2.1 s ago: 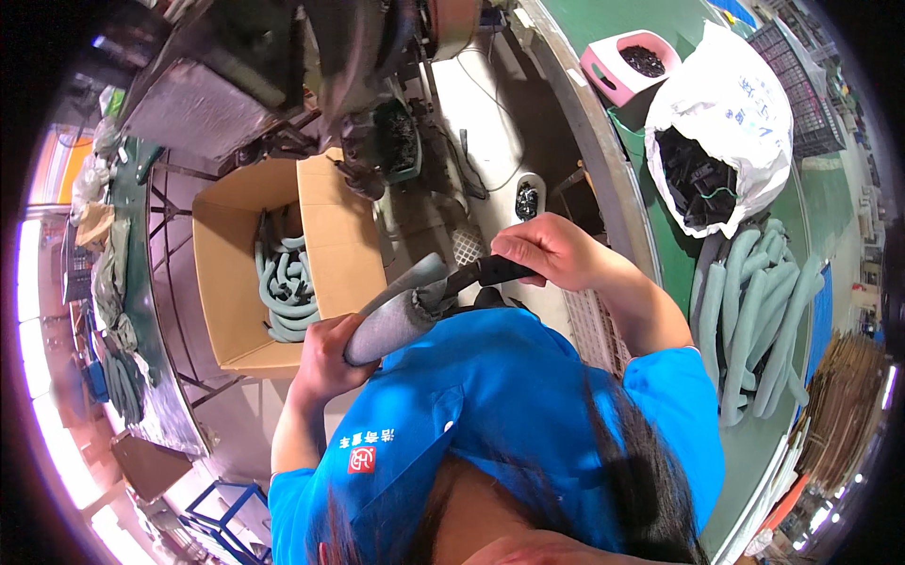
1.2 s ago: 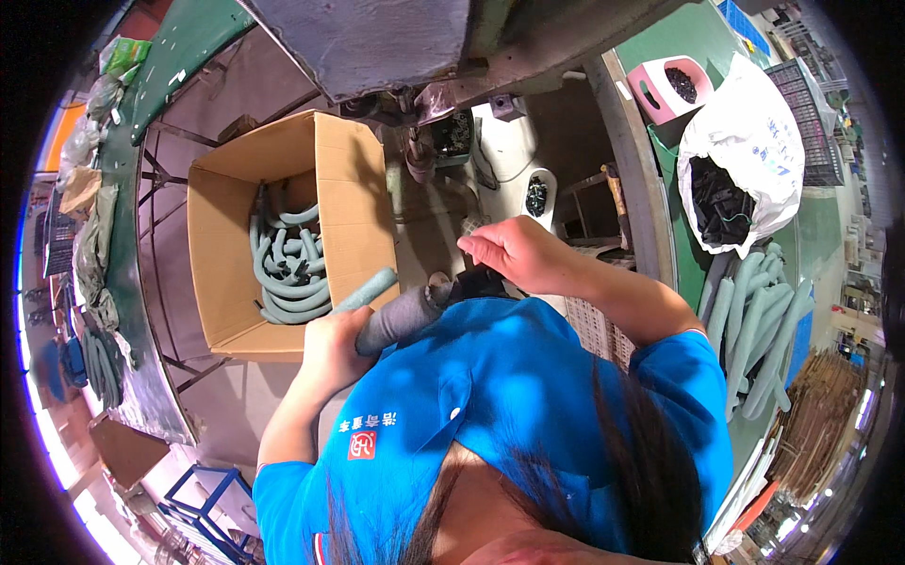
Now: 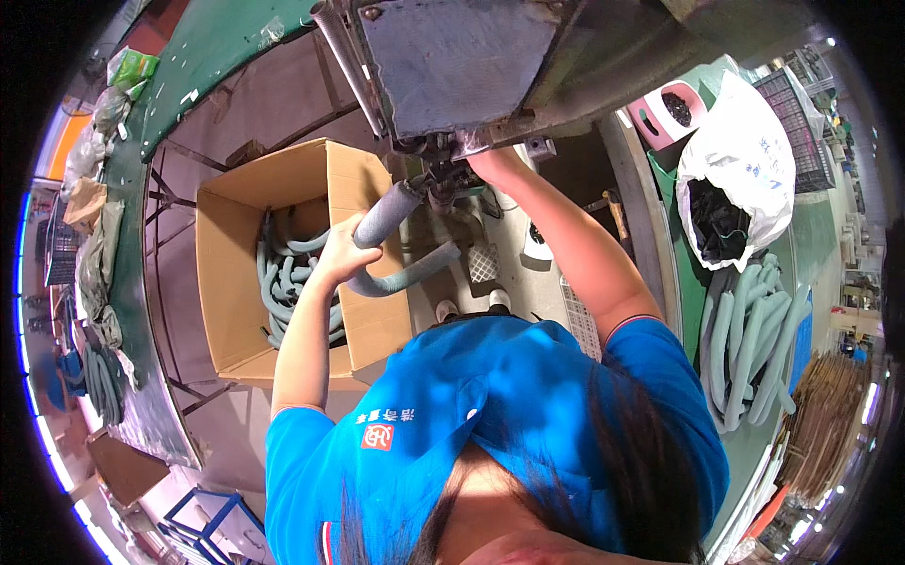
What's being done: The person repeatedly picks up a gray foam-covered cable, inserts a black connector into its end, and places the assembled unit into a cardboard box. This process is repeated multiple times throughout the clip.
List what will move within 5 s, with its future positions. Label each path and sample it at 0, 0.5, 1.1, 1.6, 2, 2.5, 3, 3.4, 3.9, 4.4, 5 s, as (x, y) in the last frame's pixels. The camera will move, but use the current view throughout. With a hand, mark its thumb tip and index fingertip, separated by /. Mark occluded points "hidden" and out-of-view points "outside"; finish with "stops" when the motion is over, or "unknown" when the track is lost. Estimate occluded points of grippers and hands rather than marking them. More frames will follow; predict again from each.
gray foam-covered curved tube: (358, 278) (349, 271) (337, 254) (351, 326) (346, 337) (392, 348) (277, 396) (273, 332) (289, 318) (305, 305) (305, 305)
gray foam-covered curved tube: hidden hidden hidden hidden hidden hidden hidden hidden (705, 361) (631, 337) (511, 315)
black plastic connector: (452, 174) (454, 160) (462, 145) (486, 347) (506, 367) (546, 343) (154, 322) (268, 250) hidden hidden hidden
left hand: (376, 250)/(373, 229) (372, 241)/(371, 218) (360, 234)/(365, 208) (403, 372)/(404, 345) (445, 360)/(443, 349) (463, 364)/(461, 339) (229, 383)/(218, 381) (276, 328)/(238, 309) (445, 302)/(451, 273) (637, 304)/(638, 279) (535, 319)/(530, 293)
right hand: (451, 120)/(452, 109) (458, 119)/(453, 132) (464, 127)/(462, 143) (485, 328)/(492, 329) (503, 352)/(502, 345) (536, 322)/(522, 315) (579, 258)/(566, 262) (587, 265)/(579, 261) (698, 332)/(715, 332) (620, 305)/(639, 284) (693, 230)/(697, 228)

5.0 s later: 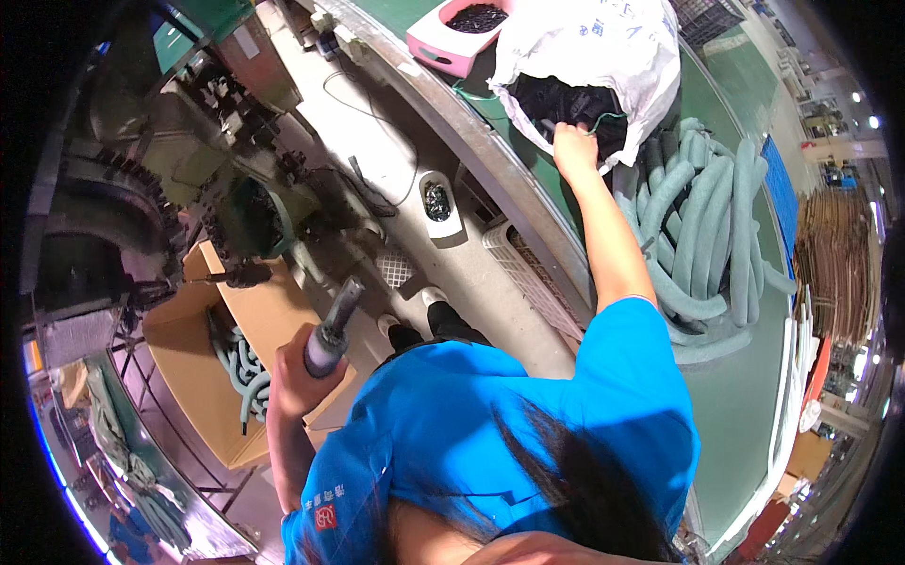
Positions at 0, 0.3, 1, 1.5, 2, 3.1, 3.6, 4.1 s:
gray foam-covered curved tube: (314, 370) (314, 360) (263, 411) (238, 424) (262, 429) (256, 423) (248, 407) (236, 383)
black plastic connector: hidden (444, 245) (340, 331) (304, 375) (285, 337) (264, 330) (252, 320) (225, 291)
left hand: (343, 360)/(327, 339) (345, 372)/(330, 340) (313, 410)/(297, 391) (298, 421)/(286, 401) (293, 410)/(279, 388) (281, 403)/(268, 390) (269, 395)/(255, 383) (250, 384)/(234, 356)
right hand: (562, 139)/(566, 134) (463, 246)/(449, 242) (337, 342)/(349, 329) (303, 386)/(307, 370) (284, 154)/(290, 149) (227, 178)/(227, 173) (239, 240)/(237, 232) (222, 200)/(228, 190)

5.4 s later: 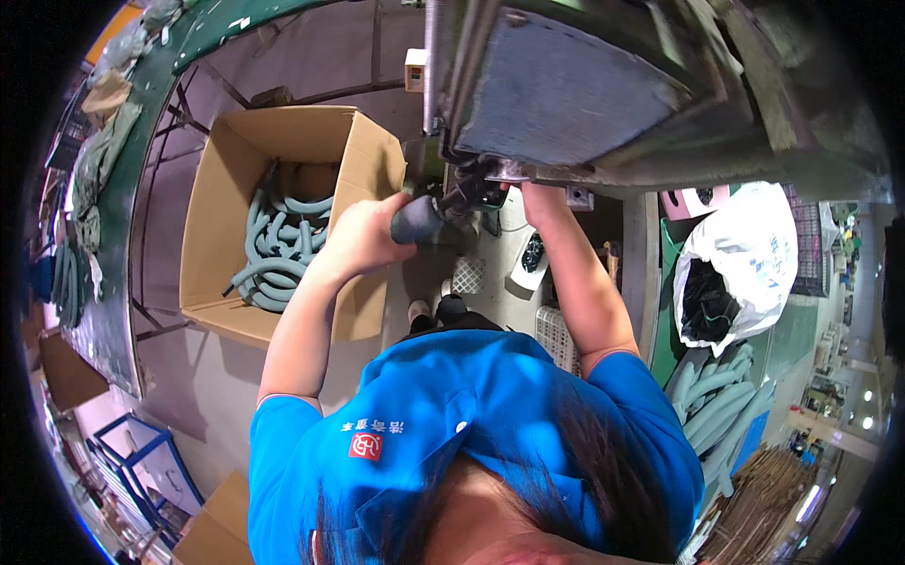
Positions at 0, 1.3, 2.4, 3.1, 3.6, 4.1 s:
gray foam-covered curved tube: (382, 237) (330, 211) (298, 324) (349, 313) (347, 360) (399, 361)
black plastic connector: (478, 188) (479, 171) (428, 248) (482, 284) (511, 404) (521, 379)
left hand: (407, 246)/(407, 214) (396, 198)/(399, 174) (341, 296)/(343, 272) (388, 316)/(393, 290) (443, 381)/(446, 376) (463, 371)/(469, 347)
right hand: (513, 148)/(511, 142) (504, 145)/(502, 136) (473, 165)/(471, 172) (510, 254)/(496, 244) (518, 375)/(482, 363) (532, 336)/(488, 322)

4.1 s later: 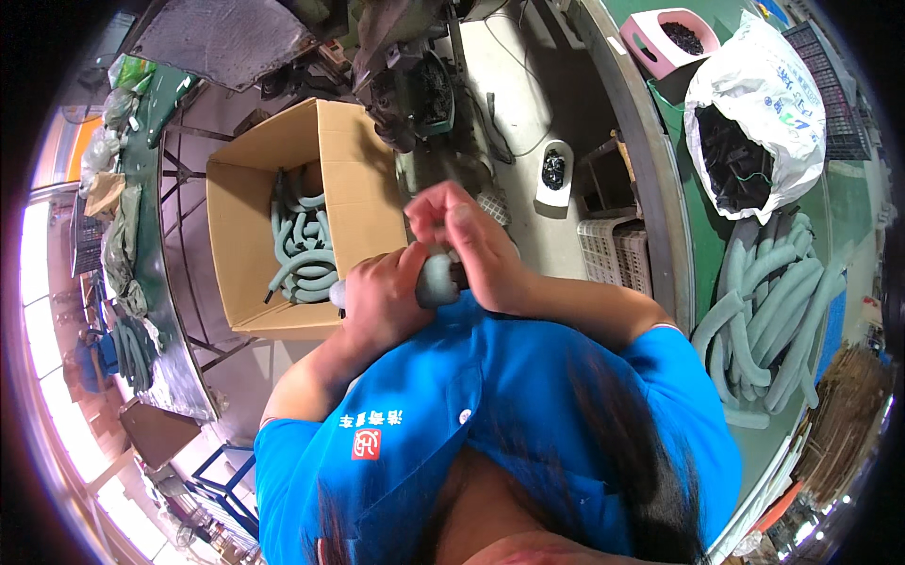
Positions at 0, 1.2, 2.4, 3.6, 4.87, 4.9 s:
gray foam-covered curved tube: (353, 292) (451, 268) (449, 262) (313, 179) (295, 205) (289, 211)
black plastic connector: hidden hidden (615, 195) (403, 105) (406, 94) (398, 103)
left hand: (430, 288)/(424, 261) (474, 260)/(477, 215) (481, 279)/(472, 245) (339, 156)/(326, 137) (332, 158)/(324, 138) (327, 170)/(320, 146)
right hand: (438, 219)/(412, 224) (486, 241)/(486, 257) (643, 189)/(615, 183) (409, 79)/(410, 62) (415, 71)/(434, 86) (415, 86)/(434, 101)

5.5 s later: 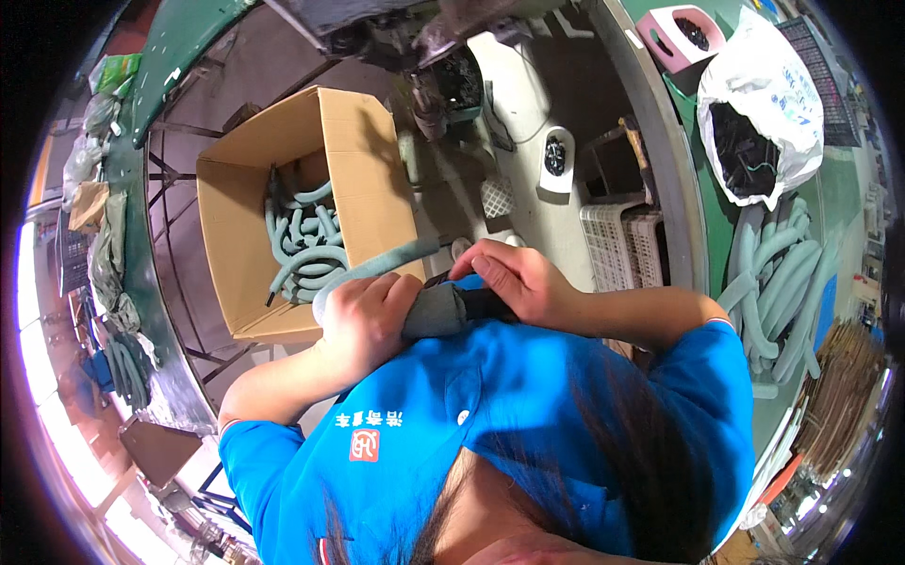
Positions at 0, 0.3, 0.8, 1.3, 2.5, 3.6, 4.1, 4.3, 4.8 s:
gray foam-covered curved tube: (328, 298) (344, 278) (369, 278) (388, 291) (480, 279) hidden hidden (287, 170) (287, 170)
gray foam-covered curved tube: (714, 339) (714, 339) (714, 339) (714, 339) (714, 339) (714, 339) (719, 347) (710, 329) (539, 258)
black plastic connector: hidden (527, 216) (600, 166) (606, 148) (694, 140) hidden hidden hidden hidden
black plastic connector: (485, 304) (522, 291) (423, 337) (409, 369) (409, 266) hidden hidden hidden hidden
left hand: (410, 313)/(413, 293) (456, 288)/(457, 266) (414, 287)/(396, 279) (415, 318)/(387, 306) (471, 313)/(444, 270) (354, 244)/(329, 215) (452, 264)/(449, 237) (555, 261)/(560, 224) (557, 268)/(546, 230)
right hand: (475, 268)/(461, 276) (519, 247)/(485, 231) (583, 208)/(565, 206) (461, 347)/(439, 333) (468, 325)/(464, 254) (606, 226)/(613, 213) (701, 306)/(718, 314) (680, 273)/(697, 278) (722, 177)/(726, 177)

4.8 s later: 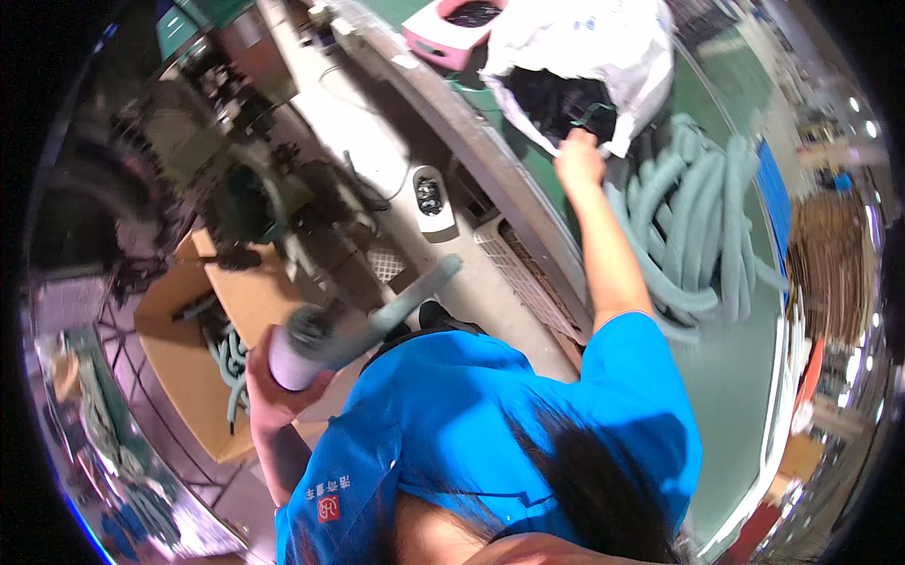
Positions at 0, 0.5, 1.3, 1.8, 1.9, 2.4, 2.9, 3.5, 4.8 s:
gray foam-covered curved tube: (322, 360) (287, 380) (244, 409) (232, 415) (229, 420) (225, 419) (229, 403) (261, 410) (191, 399)
black plastic connector: hidden (461, 171) (341, 353) (297, 363) (296, 368) (301, 391) (282, 358) (300, 386) (276, 362)
left hand: (327, 369)/(306, 341) (326, 380)/(305, 349) (305, 419)/(295, 398) (289, 427)/(280, 406) (286, 431)/(279, 411) (283, 438)/(280, 418) (270, 417)/(249, 392) (288, 439)/(275, 430) (243, 443)/(221, 386)
right hand: (564, 148)/(571, 144) (478, 179)/(480, 163) (332, 370)/(331, 355) (292, 381)/(289, 363) (294, 386)/(288, 371) (301, 409)/(296, 399) (264, 345)/(279, 360) (296, 380)/(288, 381) (262, 349)/(278, 361)

